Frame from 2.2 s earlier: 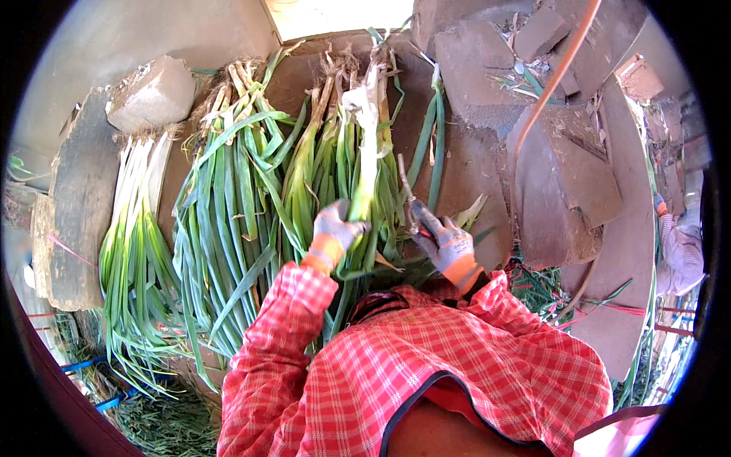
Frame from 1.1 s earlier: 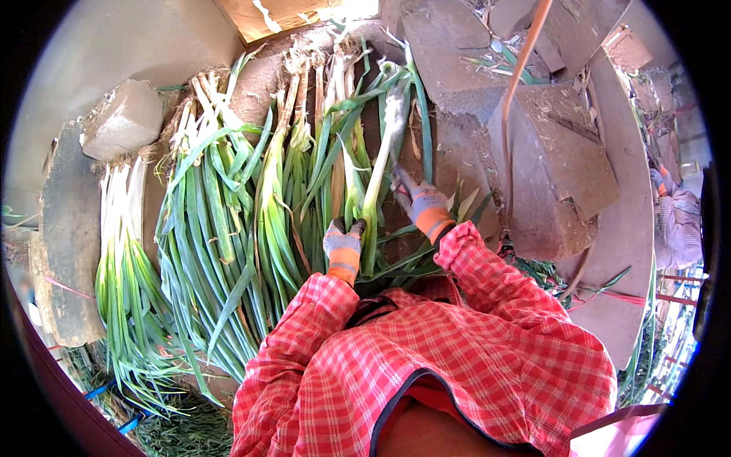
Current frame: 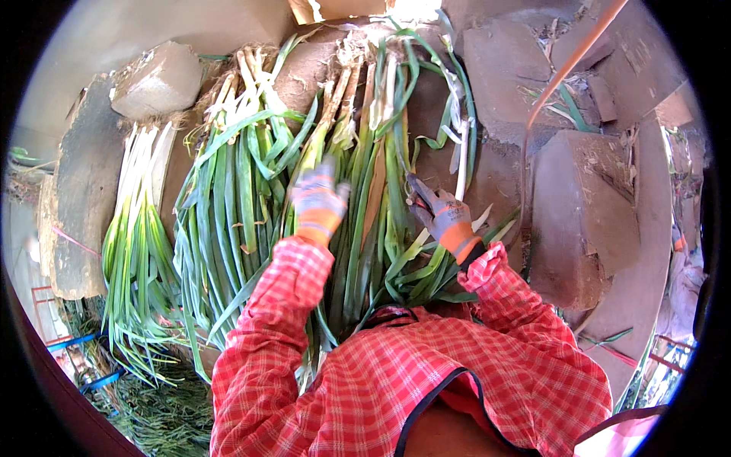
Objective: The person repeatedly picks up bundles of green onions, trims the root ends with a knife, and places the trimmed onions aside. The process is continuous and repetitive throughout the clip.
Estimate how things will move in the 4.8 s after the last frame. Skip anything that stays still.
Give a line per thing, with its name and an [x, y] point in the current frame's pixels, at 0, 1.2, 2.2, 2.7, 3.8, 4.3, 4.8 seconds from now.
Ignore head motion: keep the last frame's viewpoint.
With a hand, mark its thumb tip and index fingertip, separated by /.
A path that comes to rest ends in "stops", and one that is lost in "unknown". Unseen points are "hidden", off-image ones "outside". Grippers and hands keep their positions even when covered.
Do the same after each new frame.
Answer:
red-handled trimming tool: [411, 194] [339, 162] [354, 165] [471, 212] hidden hidden hidden
slender green onion: [459, 194] [459, 194] [459, 194] [459, 194] [334, 184] [321, 168] [307, 212]
thick green onion: [310, 160] [331, 184] [326, 195] [331, 184] [278, 170] [315, 178] [292, 216]
orange air hose: [556, 80] [511, 27] [521, 31] [610, 122] [637, 96] stops
left hand: [349, 196]/[332, 169] [334, 223]/[320, 200] [325, 236]/[324, 230] [341, 196]/[319, 179] [298, 171]/[299, 156] [310, 195]/[338, 196] [307, 225]/[323, 237]
right hand: [415, 210]/[412, 178] [349, 174]/[346, 151] [373, 175]/[371, 148] [469, 211]/[480, 192] [338, 102]/[326, 107] [362, 49]/[330, 53] [356, 58]/[349, 60]

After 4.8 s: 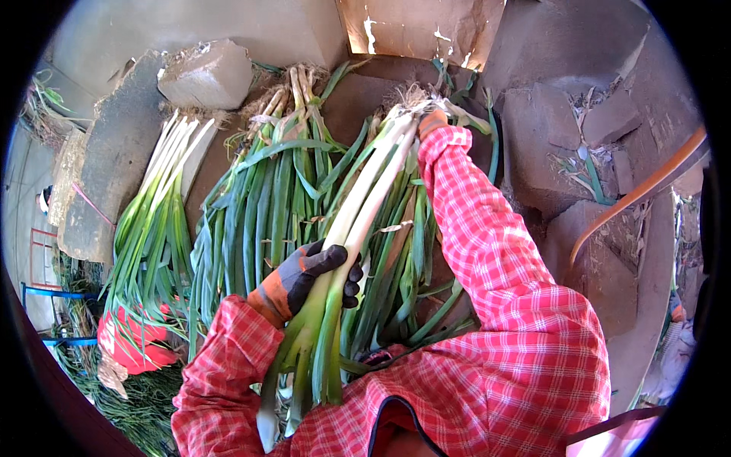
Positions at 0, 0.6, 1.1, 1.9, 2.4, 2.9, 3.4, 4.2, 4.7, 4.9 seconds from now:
red-handled trimming tool: hidden [461, 263] [470, 257] [477, 252] [463, 263] [498, 272] [447, 291] [438, 234] [391, 285] [386, 288]
slender green onion: [348, 246] [285, 276] [164, 193] hidden hidden hidden hidden hidden hidden hidden
thick green onion: [332, 246] [271, 278] [168, 193] hidden hidden hidden hidden hidden hidden hidden
long leafy green onion: hidden hidden hidden [345, 201] [345, 201] [345, 201] [345, 201] [341, 214] [361, 231] [363, 233]
orange air hose: [628, 200] [628, 200] [628, 200] [646, 224] [650, 229] [633, 244] [612, 173] [596, 146] [590, 195] [579, 176]
left hand: [343, 257]/[353, 268] [284, 291]/[286, 288] [168, 178]/[182, 175] [143, 181]/[130, 169] [338, 206]/[346, 169] [489, 249]/[488, 217] [443, 278]/[442, 274] [335, 239]/[330, 221] [364, 274]/[358, 249] [367, 272]/[360, 249]
right hand: [407, 101]/[399, 102] [400, 153]/[396, 135] [325, 287]/[325, 285] [471, 255]/[482, 239] [457, 276]/[480, 262] [493, 294]/[509, 274] [441, 312]/[458, 284] [438, 244]/[446, 213] [401, 303]/[400, 270] [397, 306]/[394, 275]

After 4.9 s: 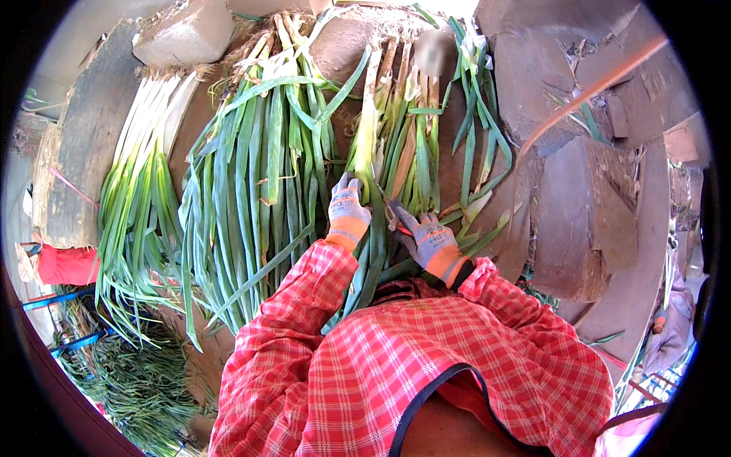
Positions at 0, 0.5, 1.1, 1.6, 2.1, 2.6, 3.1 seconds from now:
red-handled trimming tool: [393, 218] [383, 119] [423, 183] [436, 190] stops
long leafy green onion: [362, 166] [363, 153] [365, 156] [370, 164] [365, 159] [341, 168] [285, 207]
orange air hose: [585, 97] [556, 40] [614, 122] [606, 76] stops
left hand: [367, 208]/[359, 183] [372, 212]/[361, 185] [367, 182]/[347, 154] [374, 182]/[347, 156] [356, 184]/[353, 141] [334, 222]/[334, 216] [268, 306]/[258, 287]
right hand: [404, 240]/[399, 206] [382, 127]/[385, 103] [426, 203]/[428, 170] [383, 192]/[386, 177] [406, 84]/[386, 82] [416, 45]/[396, 46] [388, 71]/[393, 30]

